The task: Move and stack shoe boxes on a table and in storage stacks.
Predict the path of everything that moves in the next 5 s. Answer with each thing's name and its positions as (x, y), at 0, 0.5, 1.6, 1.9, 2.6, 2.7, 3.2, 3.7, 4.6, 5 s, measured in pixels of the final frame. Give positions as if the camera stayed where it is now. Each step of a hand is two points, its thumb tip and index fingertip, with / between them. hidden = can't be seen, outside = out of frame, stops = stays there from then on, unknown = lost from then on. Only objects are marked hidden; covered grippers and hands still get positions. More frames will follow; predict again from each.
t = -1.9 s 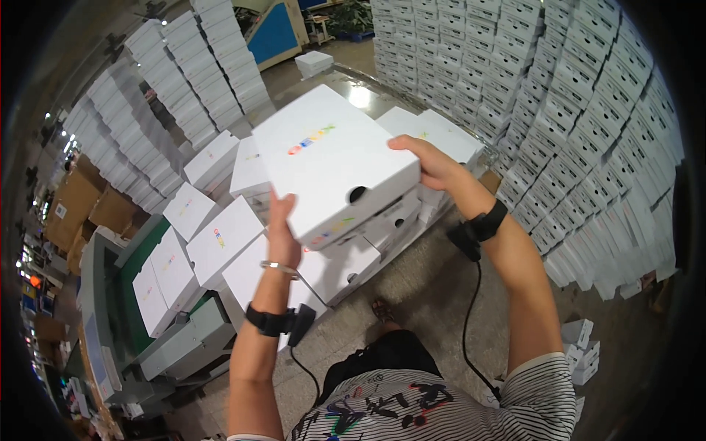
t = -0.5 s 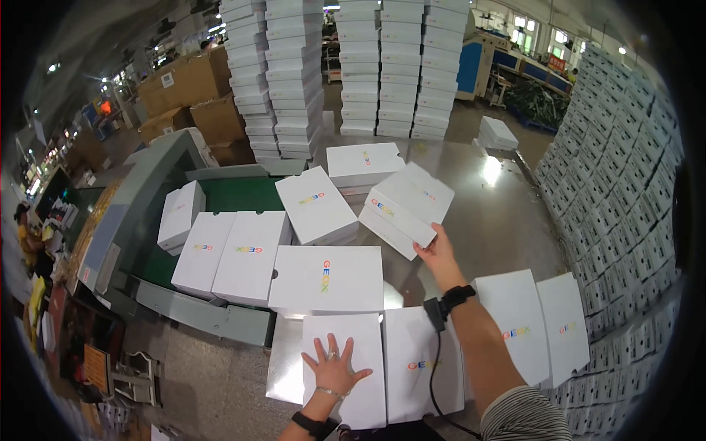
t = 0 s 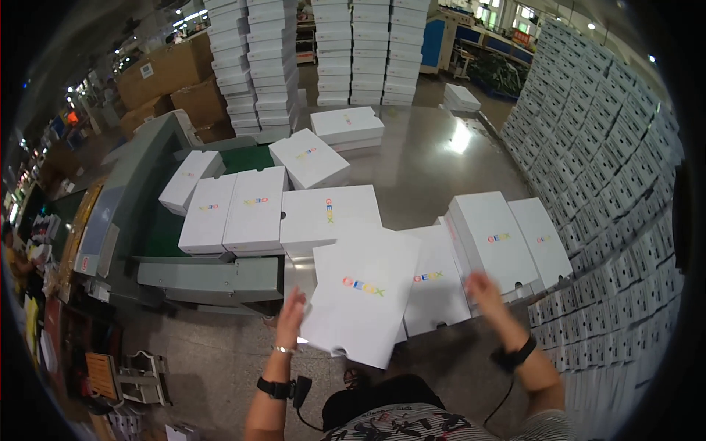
white GEOX shoe box: (362, 293) (380, 289) (520, 225) stops
white GEOX shoe box: (329, 216) (329, 216) (329, 216) (337, 215) (337, 216) (337, 216) (370, 209) (380, 260) (452, 218) (587, 191)
left hand: (301, 305)/(296, 289) (334, 301)/(335, 278) (463, 273)/(441, 237) (303, 226)/(281, 226) (295, 230)/(286, 240) (295, 228)/(288, 240) (343, 295)/(330, 273) (342, 277)/(351, 275) (404, 258)/(390, 215) (478, 267)/(444, 198)
right hand: (466, 283)/(467, 276) (433, 303)/(415, 304) (569, 271)/(569, 258) (400, 239)/(409, 224) (381, 215)/(379, 221) (380, 214)/(378, 222) (430, 152)/(428, 158) (431, 273)/(416, 275) (533, 257)/(513, 246) (625, 264)/(613, 242)

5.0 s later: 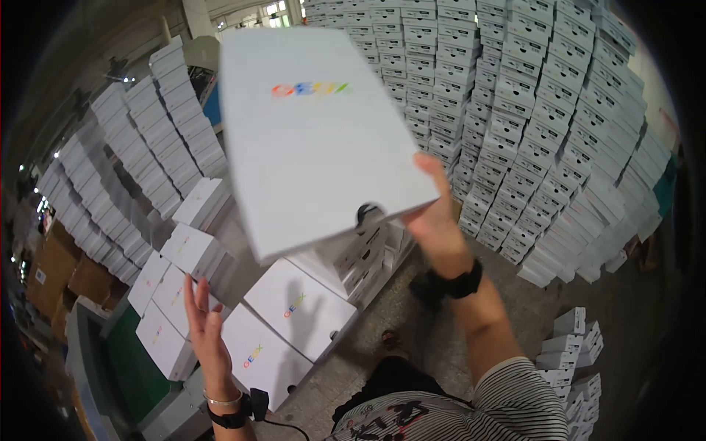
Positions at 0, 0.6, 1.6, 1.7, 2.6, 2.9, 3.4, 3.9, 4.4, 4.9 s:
white GEOX shoe box: (323, 138) (389, 106) (410, 113) (405, 112) (329, 151) stops
white GEOX shoe box: (176, 298) (176, 298) (176, 298) (176, 298) (176, 298) (176, 298) (190, 306) (186, 294) (163, 291) (252, 278)
white GEOX shoe box: (161, 340) (161, 340) (161, 340) (161, 340) (161, 340) (161, 340) (168, 349) (158, 341) (129, 341) (190, 340)
left hand: (207, 316)/(183, 277) (277, 252)/(255, 243) (313, 335)/(280, 335) (313, 342)/(281, 342) (322, 356)/(304, 372) (239, 385)/(227, 397) (168, 369)/(174, 381) (155, 365)/(157, 358) (134, 376)/(122, 361) (209, 397)/(170, 369)
right hand: (418, 155)/(389, 150) (422, 106)/(416, 108) (449, 114)/(438, 116) (442, 111)/(432, 113) (338, 127)/(334, 126) (231, 136)/(229, 140) (208, 288)/(219, 284) (198, 275)/(202, 280) (198, 272)/(194, 263) (256, 273)/(247, 278)

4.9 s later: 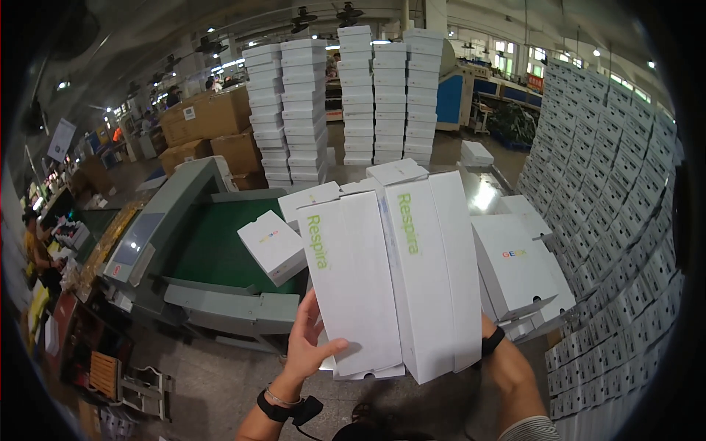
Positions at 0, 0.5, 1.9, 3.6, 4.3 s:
white GEOX shoe box: (435, 273) (424, 304) (414, 278) (456, 288) (618, 243)
white GEOX shoe box: (351, 281) (353, 308) (341, 313) (437, 293) (437, 293)
left hand: (340, 338)/(311, 289) (327, 336)/(329, 317) (343, 367)/(340, 320) (407, 372)/(380, 346) (409, 338)/(384, 322)
right hand: (437, 272)/(422, 270) (444, 285)/(437, 273) (414, 287)/(431, 274) (492, 300)/(499, 276) (628, 256)/(634, 241)

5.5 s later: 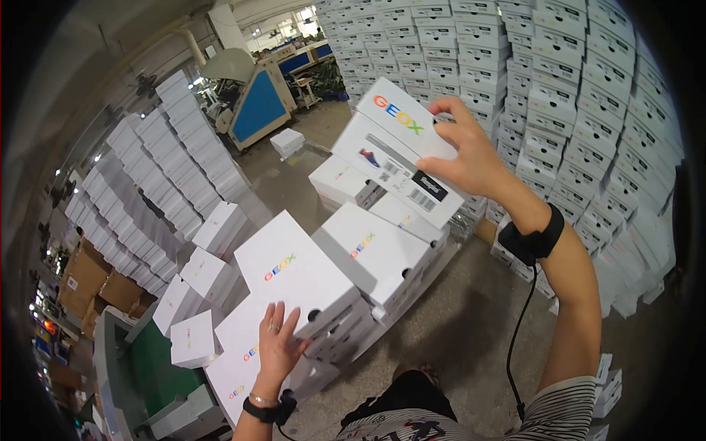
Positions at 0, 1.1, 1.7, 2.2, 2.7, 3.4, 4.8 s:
white GEOX shoe box: (399, 154) (318, 215) (309, 208) stops
white GEOX shoe box: (207, 276) (207, 276) (207, 276) (211, 268) (190, 252) (223, 300) (118, 278)
white GEOX shoe box: (194, 338) (194, 338) (200, 342) (218, 336) (222, 334) (196, 311) (151, 332)
left hand: (307, 345)/(297, 313) (324, 358)/(309, 324) (181, 360)/(171, 368) (184, 353)/(191, 355) (186, 349)/(195, 350) (182, 330)/(179, 314) (151, 360)/(149, 339)
right hand: (426, 165)/(436, 144) (346, 221)/(343, 216) (196, 258)/(199, 253) (222, 277)/(230, 280) (210, 231)/(213, 235) (212, 269)/(215, 278) (122, 294)/(119, 270)

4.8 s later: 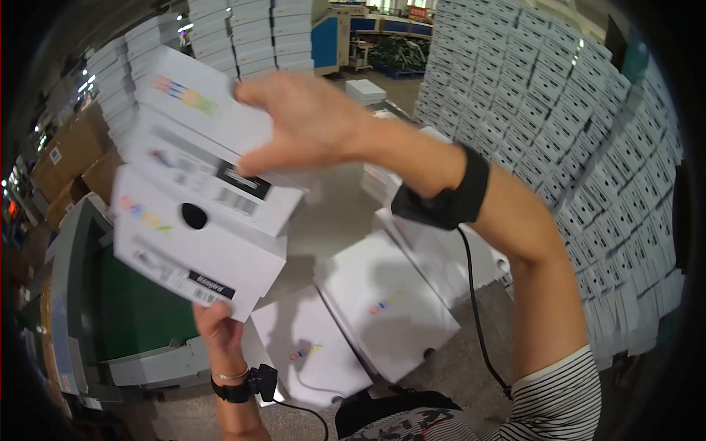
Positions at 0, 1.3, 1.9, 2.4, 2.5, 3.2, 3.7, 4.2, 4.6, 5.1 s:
white GEOX shoe box: (397, 165) (397, 165) (397, 165) (397, 165) (397, 165) (397, 165) (403, 170) (377, 155) (381, 152) (381, 152)
white GEOX shoe box: (215, 138) (400, 299) (404, 296) stops
white GEOX shoe box: (199, 251) hidden (553, 358) (579, 169) (577, 150) (442, 144) (442, 134) stops
right hand: (250, 165)/(257, 118) (442, 344)/(434, 334) (580, 379)/(553, 337) (607, 198)/(597, 193) (601, 180)/(592, 174) (465, 154)/(460, 147) (428, 193)/(426, 193) (399, 170)/(397, 171) (402, 147)/(396, 144) (158, 183)/(152, 170)

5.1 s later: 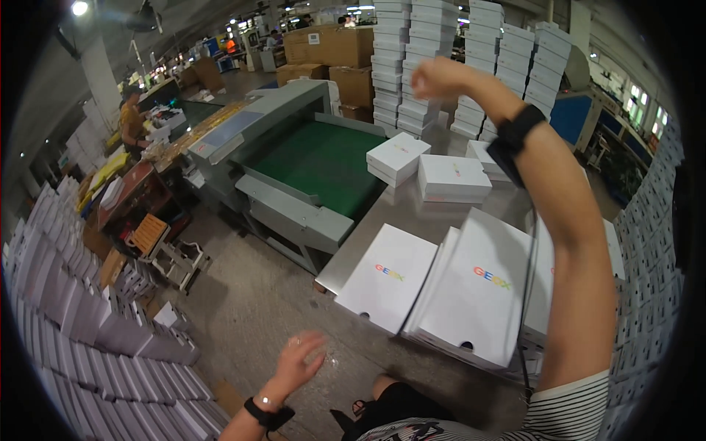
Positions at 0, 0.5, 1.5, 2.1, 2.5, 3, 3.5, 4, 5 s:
white GEOX shoe box: (453, 179) (453, 179) (468, 184) (452, 180) (436, 177) (439, 149) (456, 123) (416, 142) (502, 306)
white GEOX shoe box: (397, 158) (399, 162) (418, 170) (411, 186) (400, 219) (410, 212) (431, 219) (392, 238) (373, 211)
left hand: (323, 354)/(323, 340) (322, 195)/(316, 182) (397, 156)/(396, 155) (399, 179)/(408, 166) (384, 172)/(396, 171) (374, 180)/(394, 166) (383, 213)/(401, 179) (346, 252)/(370, 210) (305, 225)/(347, 221)
right hand: (421, 96)/(419, 90) (407, 140)/(417, 143) (474, 197)/(471, 193) (466, 170)/(472, 178) (450, 154)/(457, 155) (440, 121)/(439, 110) (454, 72)/(428, 57) (481, 236)/(479, 207) (372, 319)/(435, 275)

